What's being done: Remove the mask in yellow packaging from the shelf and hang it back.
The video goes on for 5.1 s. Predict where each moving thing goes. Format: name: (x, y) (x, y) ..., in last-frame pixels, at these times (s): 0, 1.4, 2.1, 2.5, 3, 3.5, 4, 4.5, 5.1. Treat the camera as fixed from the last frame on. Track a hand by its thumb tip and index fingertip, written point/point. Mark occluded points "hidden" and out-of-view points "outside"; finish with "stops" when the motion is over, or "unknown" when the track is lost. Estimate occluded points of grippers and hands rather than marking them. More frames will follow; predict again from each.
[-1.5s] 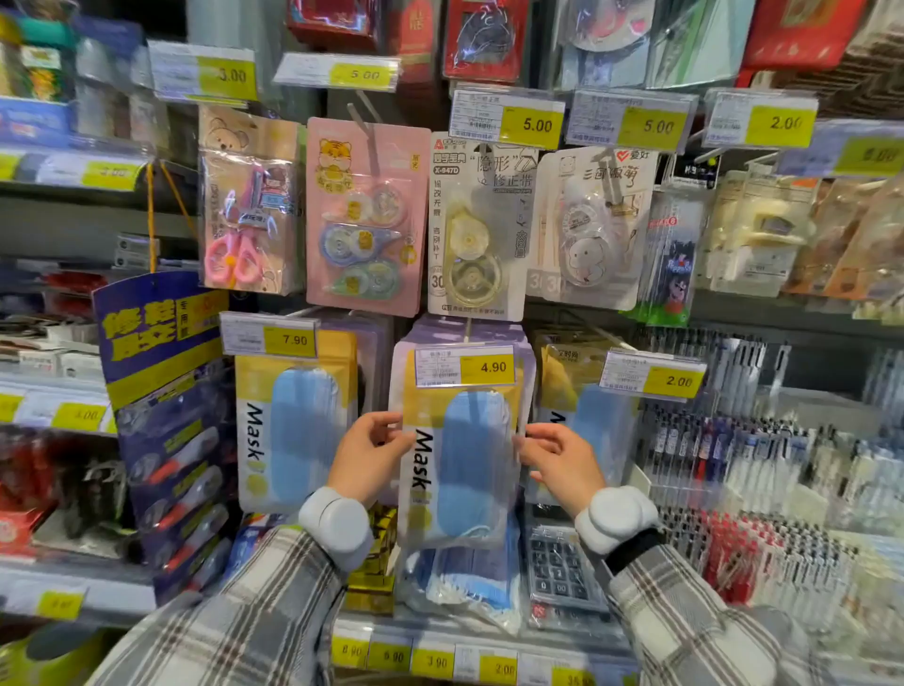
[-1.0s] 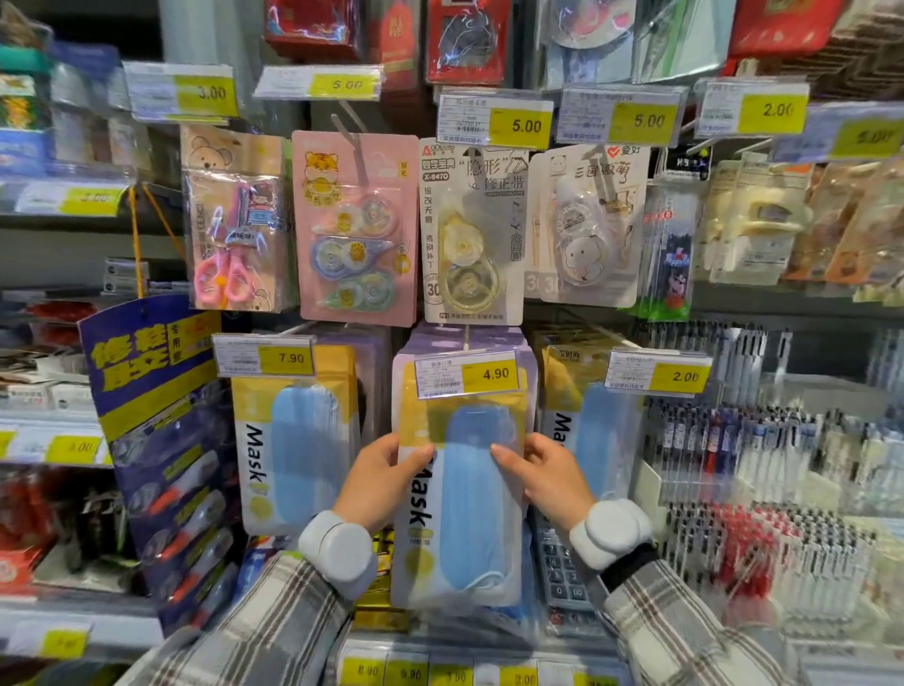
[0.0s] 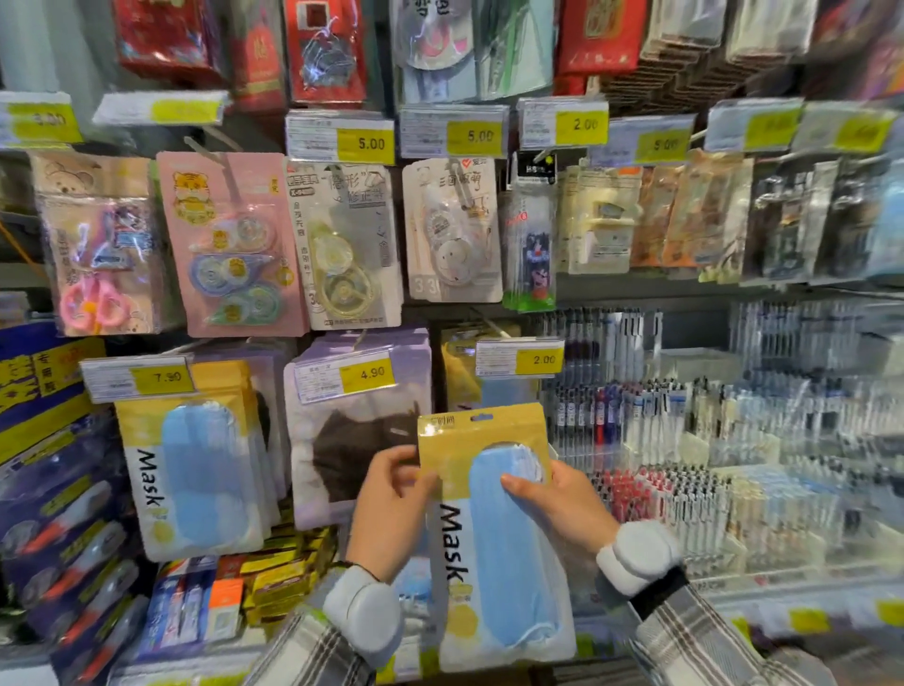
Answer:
yellow pack of blue masks: (496, 535) (523, 474) (516, 451) (507, 431) (488, 418) stops
yellow pack of blue masks: (189, 467) (189, 467) (189, 467) (189, 467) (189, 467) (189, 467) (189, 467) (189, 467) (183, 493)
hinged 2.00 price tag: (520, 359) (526, 334) (528, 340) (522, 358) stops
left hand: (438, 470)/(430, 452) (484, 332)/(492, 332) (489, 336)/(496, 332) (480, 372)/(494, 336) (479, 393)/(484, 385) (421, 441)/(427, 455) (231, 453)/(243, 463) (125, 458)/(108, 432) (134, 463)/(141, 466)
right hand: (500, 477)/(500, 468) (530, 422)/(525, 415) (515, 404)/(526, 412) (509, 399)/(520, 397) (568, 382)/(576, 371) (472, 444)/(473, 449) (287, 472)/(283, 476) (233, 453)/(259, 429) (195, 464)/(211, 461)

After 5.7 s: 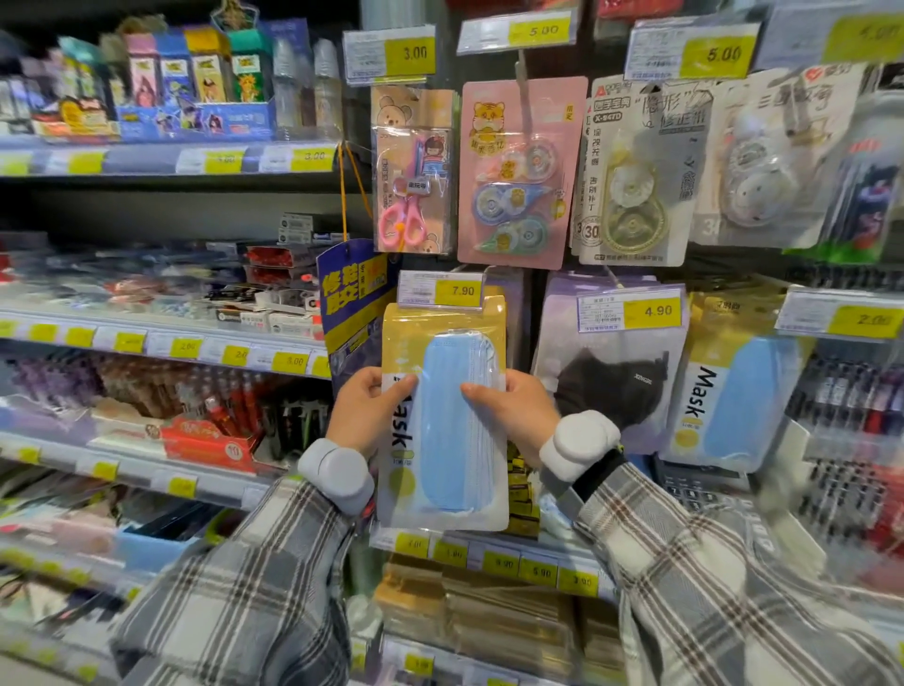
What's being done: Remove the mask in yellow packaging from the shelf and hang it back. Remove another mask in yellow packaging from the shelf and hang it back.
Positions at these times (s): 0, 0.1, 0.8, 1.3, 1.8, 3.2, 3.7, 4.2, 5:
yellow pack of blue masks: (445, 413) (451, 419) (689, 476) (835, 499) (846, 491) (774, 439) (764, 410) (753, 397) (753, 397)
left hand: (415, 373)/(407, 379) (422, 377)/(413, 384) (655, 434)/(635, 441) (797, 379)/(772, 342) (784, 347)/(819, 281) (832, 322)/(830, 283) (788, 344)/(789, 339) (767, 370)/(770, 376) (607, 389)/(607, 403)
right hand: (460, 384)/(462, 381) (467, 390)/(469, 388) (710, 427)/(700, 423) (874, 434)/(850, 434) (876, 437)/(860, 434) (821, 389)/(841, 390) (782, 382)/(810, 393) (861, 364)/(872, 352) (626, 408)/(629, 412)

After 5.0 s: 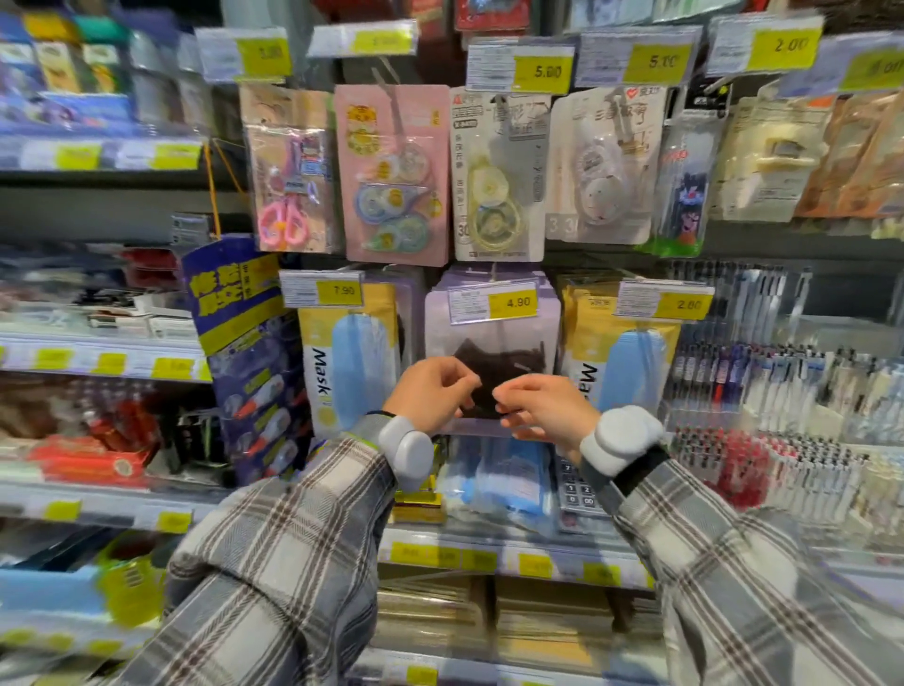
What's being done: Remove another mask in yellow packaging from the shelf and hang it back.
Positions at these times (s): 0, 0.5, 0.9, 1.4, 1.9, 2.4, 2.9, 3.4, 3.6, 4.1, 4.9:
yellow pack of blue masks: (352, 361) (347, 363) (348, 366) (346, 383) (336, 393) (359, 426) (467, 455) (600, 450) (629, 463) (660, 469) (651, 423)
hinged 2.00 price tag: (664, 301) (664, 301) (664, 301) (664, 301) (664, 301) (664, 301) (664, 301) (664, 301) (664, 301) (659, 304) (672, 277)
left hand: (476, 375)/(477, 389) (336, 370)/(304, 347) (320, 374)/(291, 345) (311, 362)/(317, 369) (295, 369)/(303, 379) (316, 402)/(330, 412) (433, 419)/(435, 426) (534, 391)/(533, 405) (568, 346)/(568, 348) (628, 324)/(637, 273) (652, 270)/(644, 269)
right hand: (492, 392)/(493, 395) (364, 376)/(383, 361) (366, 379)/(383, 363) (360, 363)/(368, 368) (355, 375)/(359, 370) (381, 406)/(384, 401) (477, 405)/(484, 410) (614, 404)/(612, 400) (642, 407)/(637, 400) (670, 411)/(661, 399) (668, 374)/(660, 361)

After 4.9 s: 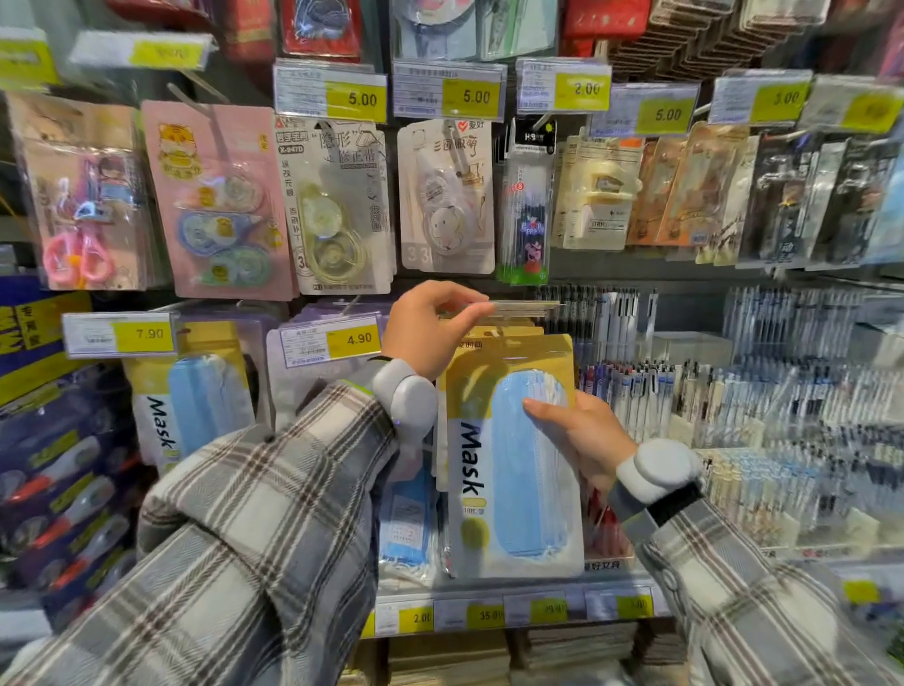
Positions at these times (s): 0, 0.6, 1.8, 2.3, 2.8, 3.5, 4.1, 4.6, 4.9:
yellow pack of blue masks: (514, 455) (503, 441) (490, 409) stops
yellow pack of blue masks: (194, 403) (194, 403) (194, 403) (194, 403) (194, 403) (194, 403) (187, 417) (170, 439) (150, 451)
hinged 2.00 price tag: (517, 307) (517, 310) (514, 326) stops
left hand: (490, 301)/(486, 300) (488, 305)/(485, 303) (475, 345)/(478, 325) (409, 386)/(416, 384) (228, 439)/(232, 443) (130, 425)/(130, 411) (155, 416)/(146, 404) (142, 418)/(143, 416) (123, 426)/(129, 423)
right hand: (522, 404)/(518, 391) (503, 389)/(516, 388) (548, 404)/(544, 399) (467, 422)/(465, 422) (280, 448)/(279, 453) (193, 431)/(228, 405) (211, 424)/(247, 392) (200, 422)/(231, 402) (180, 420)/(198, 425)

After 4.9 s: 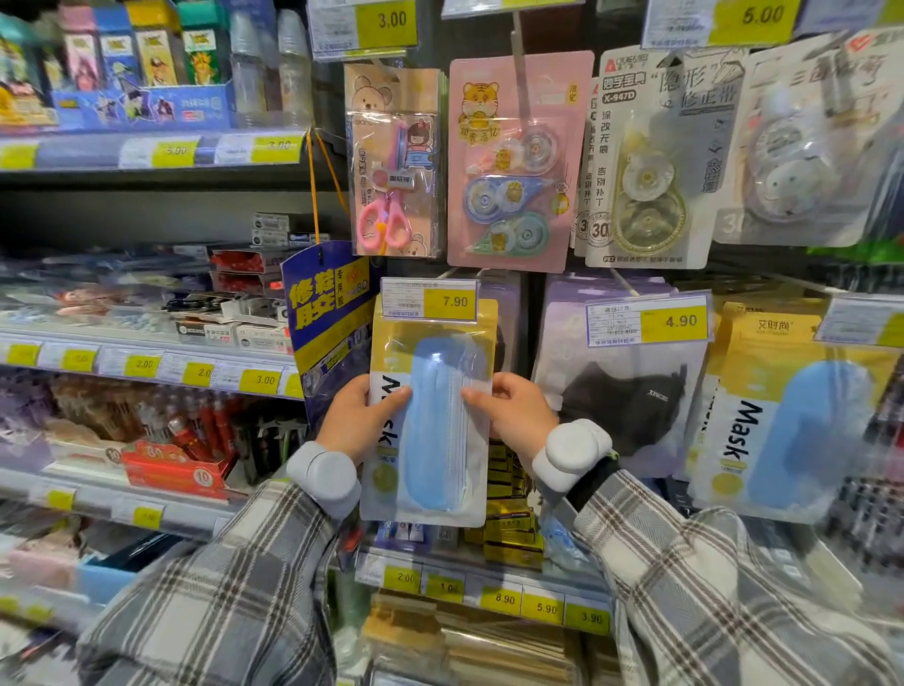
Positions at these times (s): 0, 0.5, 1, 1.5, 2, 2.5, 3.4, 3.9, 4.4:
yellow pack of blue masks: (429, 413) (439, 439) (530, 483) (666, 487) (842, 510) outside (880, 484) (853, 470) (814, 457)
hinged 2.00 price tag: (863, 322) (863, 322) (863, 322) (863, 322) (863, 322) (863, 322) outside (901, 308) (884, 314)
left hand: (412, 386)/(406, 383) (418, 410)/(416, 408) (504, 458)/(502, 452) (644, 461)/(628, 455) (807, 455)/(792, 462) (849, 347)/(824, 281) (894, 288)/outside (899, 295)/outside (886, 303)/(893, 313)
right hand: (459, 387)/(466, 393) (465, 406)/(469, 412) (543, 443)/(548, 439) (689, 437)/(681, 430) (880, 457)/(849, 435) outside outside/(897, 406) (870, 427)/outside (847, 421)/(831, 410)

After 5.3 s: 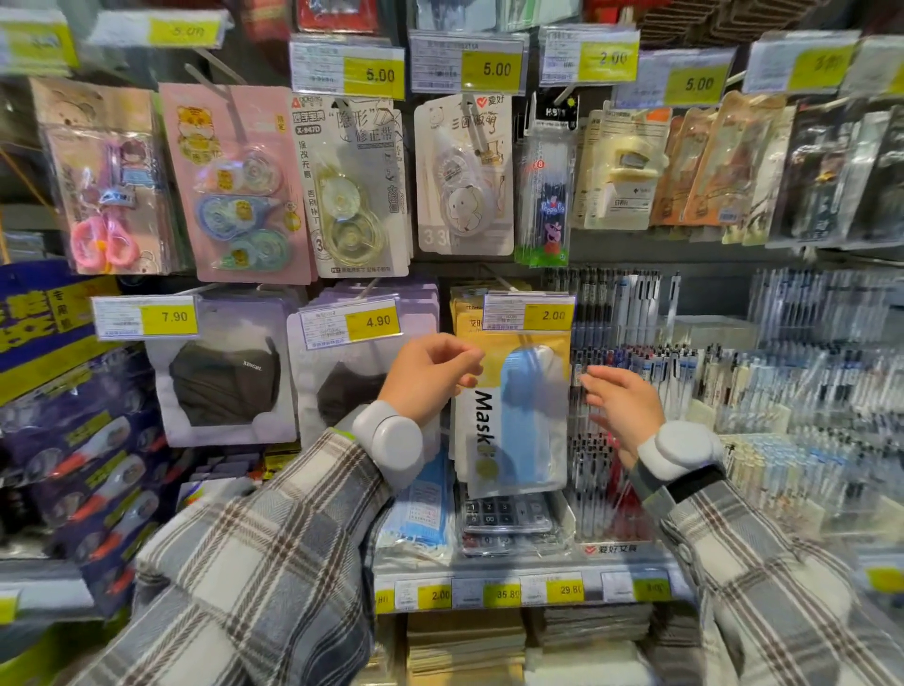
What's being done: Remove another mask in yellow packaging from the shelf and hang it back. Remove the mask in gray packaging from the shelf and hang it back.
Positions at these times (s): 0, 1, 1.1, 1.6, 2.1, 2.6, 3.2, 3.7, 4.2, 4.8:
gray-lilac pack with black mask: (222, 372) (222, 372) (222, 372) (222, 372) (222, 374) (216, 383) (181, 409) (167, 437) (254, 452) (319, 482)
left hand: (481, 348)/(483, 356) (254, 398)/(258, 404) (232, 398)/(236, 404) (169, 411)/(170, 414) (181, 394)/(148, 370) (169, 398)/(148, 373) (126, 396)/(122, 396) (114, 415)/(123, 425) (202, 443)/(214, 445) (267, 473)/(266, 477)
right hand: (580, 376)/(580, 366) (335, 397)/(328, 400) (314, 398)/(307, 401) (214, 415)/(212, 412) (246, 390)/(297, 365) (252, 390)/(281, 372) (211, 395)/(232, 401) (206, 409)/(226, 412) (305, 424)/(322, 445) (341, 449)/(354, 460)

